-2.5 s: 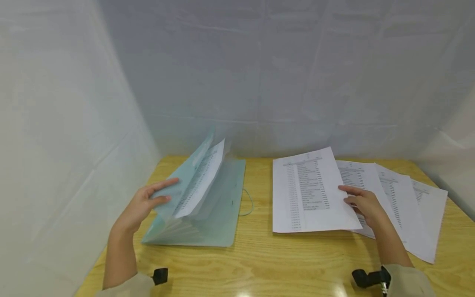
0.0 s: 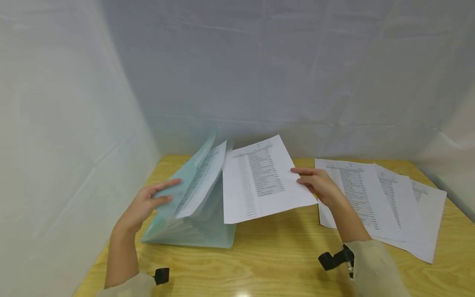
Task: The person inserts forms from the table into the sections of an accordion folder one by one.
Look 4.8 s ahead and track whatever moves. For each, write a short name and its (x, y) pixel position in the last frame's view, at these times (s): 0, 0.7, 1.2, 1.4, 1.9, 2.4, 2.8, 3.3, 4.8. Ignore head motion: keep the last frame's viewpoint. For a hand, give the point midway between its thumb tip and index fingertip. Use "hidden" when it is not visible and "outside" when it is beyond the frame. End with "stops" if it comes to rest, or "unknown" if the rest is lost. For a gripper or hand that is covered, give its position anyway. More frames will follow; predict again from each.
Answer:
printed paper form: hidden (248, 178) (238, 180) (234, 180) (229, 182) (224, 185) (220, 186) (217, 190) (211, 197)

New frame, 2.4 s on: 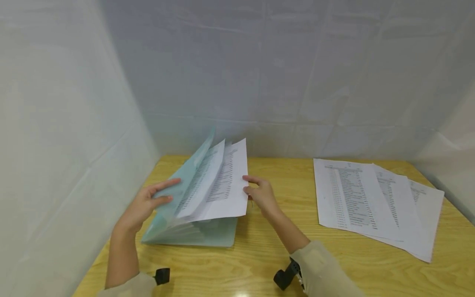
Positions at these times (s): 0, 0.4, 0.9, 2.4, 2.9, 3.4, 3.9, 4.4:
printed paper form: (223, 184) (219, 186) (216, 189) (210, 197) (210, 197) (212, 194) stops
right hand: (238, 181) (231, 182) (223, 184) (212, 190) (211, 192) (214, 191) (227, 186) (256, 179)

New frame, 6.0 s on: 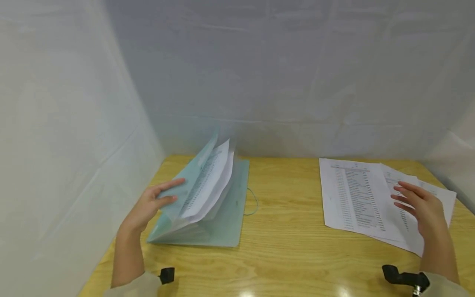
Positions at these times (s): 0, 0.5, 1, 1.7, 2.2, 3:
right hand: (387, 182) (389, 195) (384, 200) (379, 204) stops

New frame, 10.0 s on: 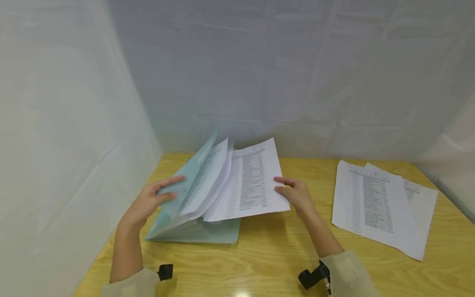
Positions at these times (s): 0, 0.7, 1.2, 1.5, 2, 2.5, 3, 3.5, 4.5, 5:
printed paper form: (251, 181) (242, 184) (235, 186) (232, 187) (229, 191) (228, 193) (227, 194) (226, 199) (226, 206) (226, 207)
right hand: (268, 182) (258, 185) (250, 186) (244, 187) (238, 188) (234, 189) (233, 188) (228, 191) (223, 200) (224, 199)

